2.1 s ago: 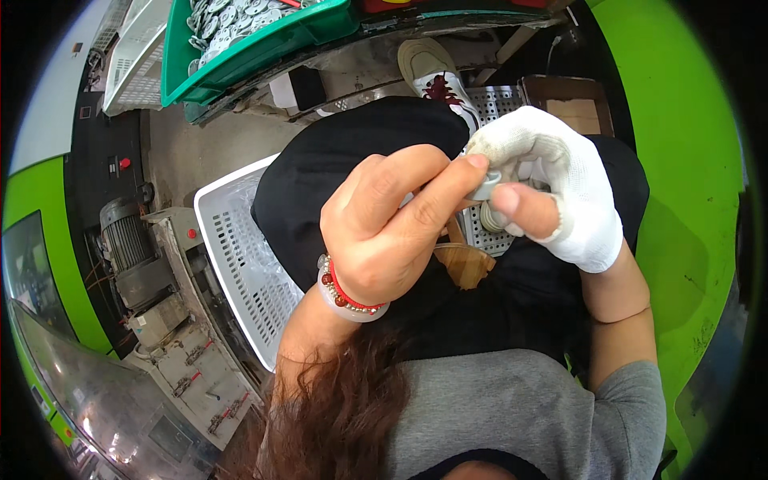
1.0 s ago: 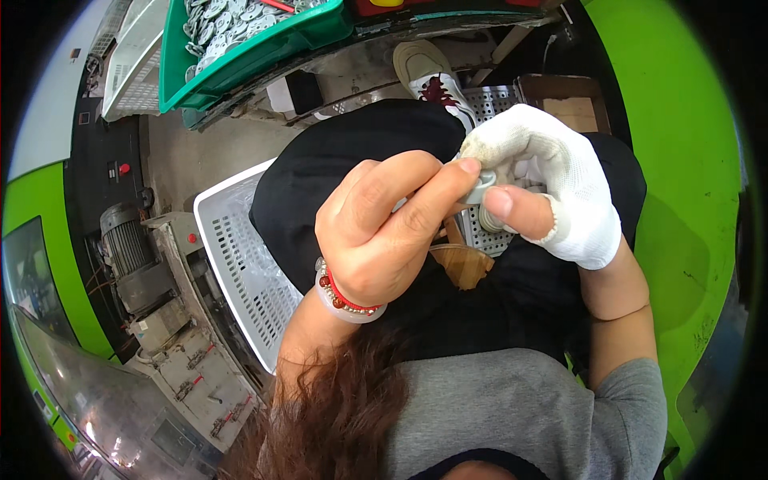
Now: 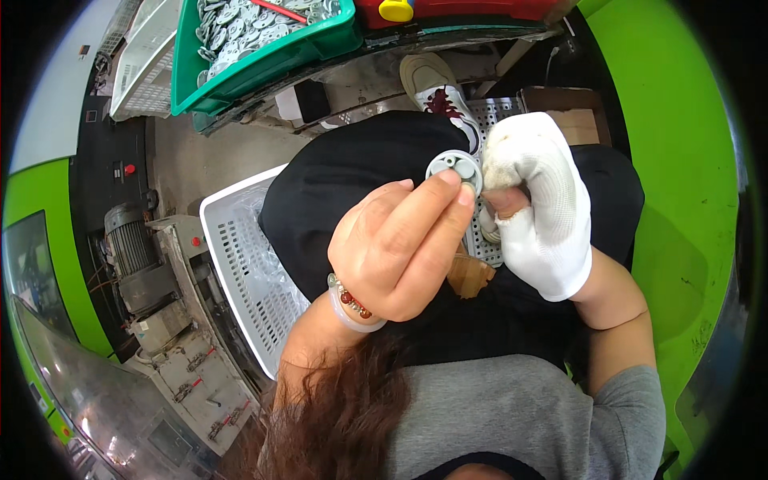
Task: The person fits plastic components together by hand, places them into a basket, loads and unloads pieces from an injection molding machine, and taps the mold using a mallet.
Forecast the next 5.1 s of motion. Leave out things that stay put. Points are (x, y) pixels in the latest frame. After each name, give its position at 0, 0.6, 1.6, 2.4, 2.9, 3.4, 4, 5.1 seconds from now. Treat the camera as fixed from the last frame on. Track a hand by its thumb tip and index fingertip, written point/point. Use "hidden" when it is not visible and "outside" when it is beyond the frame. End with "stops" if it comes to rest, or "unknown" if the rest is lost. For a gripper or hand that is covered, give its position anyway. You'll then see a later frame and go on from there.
round grey plastic assembly: (454, 175) (436, 164) (403, 382) hidden hidden hidden hidden hidden
left hand: (449, 214)/(459, 187) (438, 190)/(413, 167) (378, 386)/(402, 378) (317, 300)/(339, 295) (304, 239)/(325, 225) (335, 233)/(337, 226) (260, 76)/(266, 66) outside
right hand: (497, 183)/(492, 174) (489, 154)/(473, 105) (407, 398)/(388, 371) (321, 364)/(297, 360) (518, 315)/(518, 296) unknown

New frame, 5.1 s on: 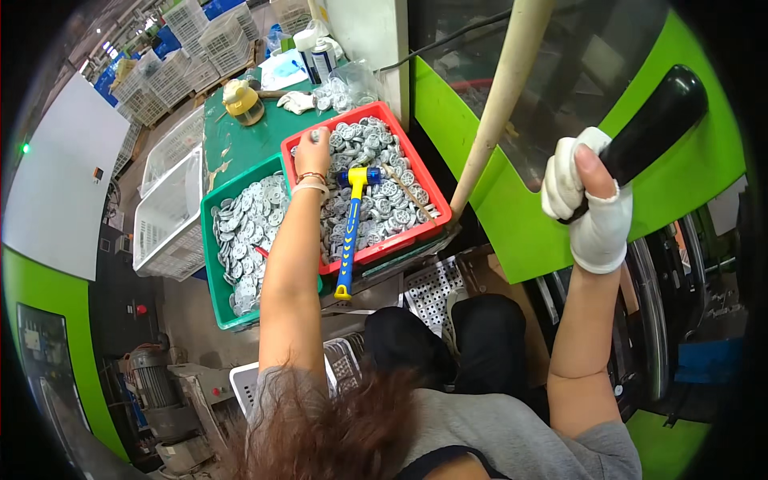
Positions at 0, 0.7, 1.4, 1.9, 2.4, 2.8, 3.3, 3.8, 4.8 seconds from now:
green sliding machine door with window and black handle: (576, 108) (612, 135) hidden hidden hidden hidden hidden hidden hidden
handful of grey plastic discs: (317, 137) (307, 161) (441, 378) (442, 386) (472, 395) (441, 372) (443, 353) (471, 350) (459, 351)
grey plastic disc insert: hidden hidden (451, 354) (469, 364) (506, 386) (731, 194) (718, 150) stops
left hand: (326, 129)/(318, 134) (296, 146)/(305, 140) (443, 337)/(456, 346) (460, 375)/(466, 362) (498, 381)/(503, 374) (445, 341)/(453, 352) (457, 317)/(458, 332) (487, 318)/(485, 330) (473, 318)/(473, 334)
right hand: (580, 144)/(587, 184) (574, 146)/(575, 174) (453, 363)/(452, 339) (472, 376)/(478, 361) (512, 398)/(510, 377) (729, 196)/(733, 187) (716, 151)/(720, 145) stops

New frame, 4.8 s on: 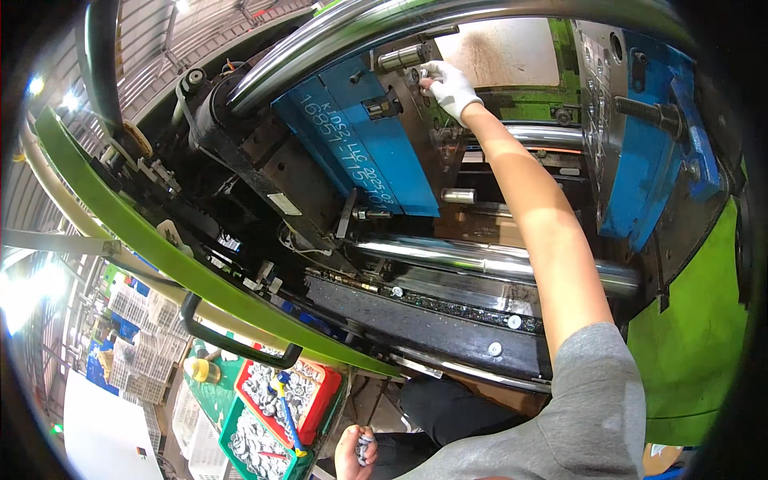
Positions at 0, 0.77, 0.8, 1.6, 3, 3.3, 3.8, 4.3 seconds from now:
handful of grey plastic discs: (361, 449) (369, 448) (369, 446) (361, 431) outside outside outside (347, 429)
grey plastic disc insert: hidden hidden hidden (356, 413) (373, 383) (372, 382) (372, 389) (341, 405)
left hand: (355, 425)/(363, 434) (359, 430)/(369, 434) (362, 427)/(370, 431) (329, 405)/(354, 393) outside outside outside (351, 416)/(352, 405)
right hand: (423, 84)/(421, 70) (420, 81)/(420, 66) (422, 82)/(421, 69) (366, 417)/(344, 404) (369, 368)/(367, 367) (370, 376)/(368, 375) (369, 384)/(367, 379) (344, 400)/(340, 397)

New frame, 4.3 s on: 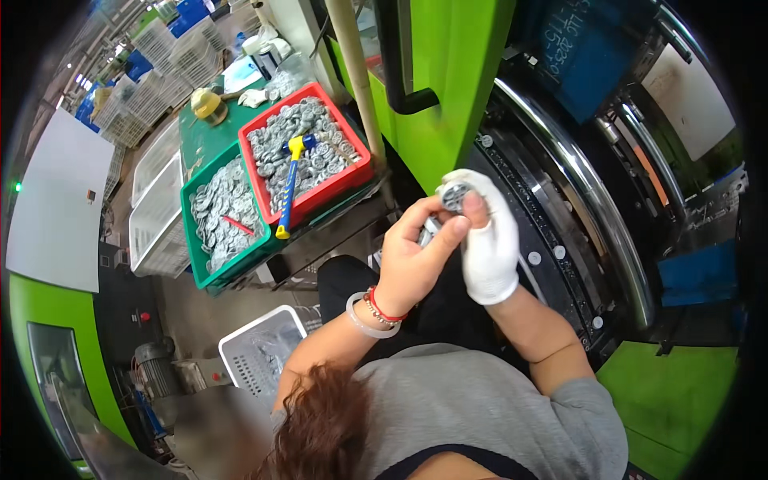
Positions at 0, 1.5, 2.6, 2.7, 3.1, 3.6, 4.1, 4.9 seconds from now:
handful of grey plastic discs: (428, 230) (405, 253) (269, 250) (259, 250) (395, 264) (471, 251) (459, 228) (463, 240)
grey plastic disc insert: (455, 197) (642, 65) hidden hidden (642, 64) hidden hidden hidden
grey plastic disc insert: hidden hidden hidden hidden hidden hidden (464, 195) (482, 193)
left hand: (454, 219)/(454, 207) (412, 222)/(419, 238) (153, 319)/(164, 331) (227, 250)/(234, 261) (407, 233)/(411, 231) (475, 211)/(496, 222) (454, 184)/(472, 173) (463, 184)/(493, 199)
right hand: (474, 194)/(453, 187) (638, 71)/(645, 64) (636, 63)/(631, 53) (656, 88)/(653, 77) (641, 68)/(648, 65) (651, 87)/(653, 81) (482, 209)/(480, 194) (486, 210)/(490, 177)

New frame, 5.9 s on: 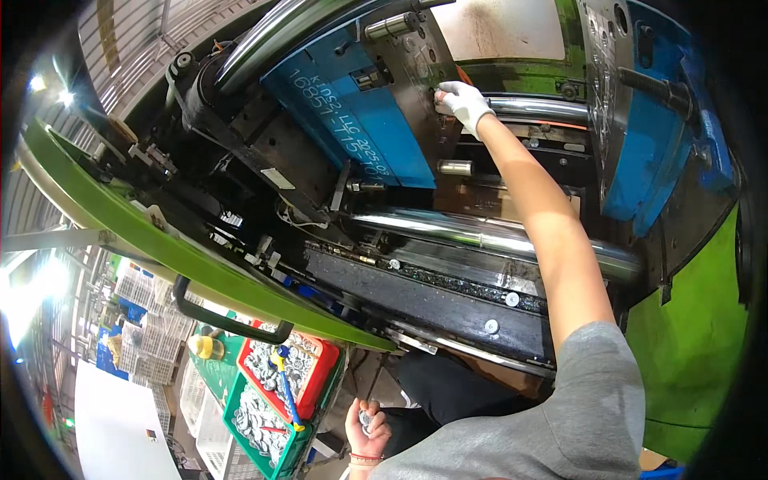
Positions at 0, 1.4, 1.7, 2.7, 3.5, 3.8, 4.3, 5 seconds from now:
handful of grey plastic discs: (365, 421) (379, 397) (356, 396) (348, 415) hidden hidden hidden hidden
grey plastic disc insert: hidden hidden hidden (343, 390) (441, 44) (431, 37) (427, 34) (426, 33)
left hand: (354, 404)/(361, 411) (357, 369)/(381, 375) (328, 373)/(356, 368) (335, 389)/(352, 398) (329, 337)/(326, 341) (325, 335)/(321, 338) stops
right hand: (433, 95)/(435, 89) (414, 160)/(408, 140) (370, 396)/(348, 381) (351, 395)/(334, 378) (437, 43)/(440, 34) (423, 40)/(424, 32) stops

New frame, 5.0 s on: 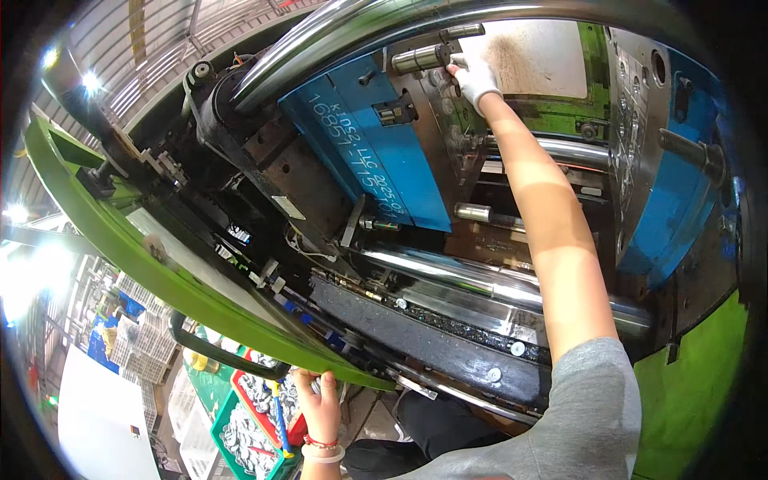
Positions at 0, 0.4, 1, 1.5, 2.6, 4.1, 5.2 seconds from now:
handful of grey plastic discs: hidden hidden (344, 430) (333, 459) hidden hidden (338, 447)
grey plastic disc insert: hidden hidden hidden (324, 429) (488, 110) (457, 92) hidden
left hand: (327, 372)/(320, 372) (330, 374)/(322, 373) (301, 406)/(336, 392) (305, 430)/(331, 422) (319, 393)/(327, 389) (323, 374)/(326, 375) (319, 408)/(342, 412)
right hand: (446, 67)/(449, 58) (446, 70)/(449, 62) (352, 442)/(328, 421) (337, 429)/(323, 429) (477, 121)/(482, 104) (464, 98)/(466, 86) (340, 426)/(324, 392)

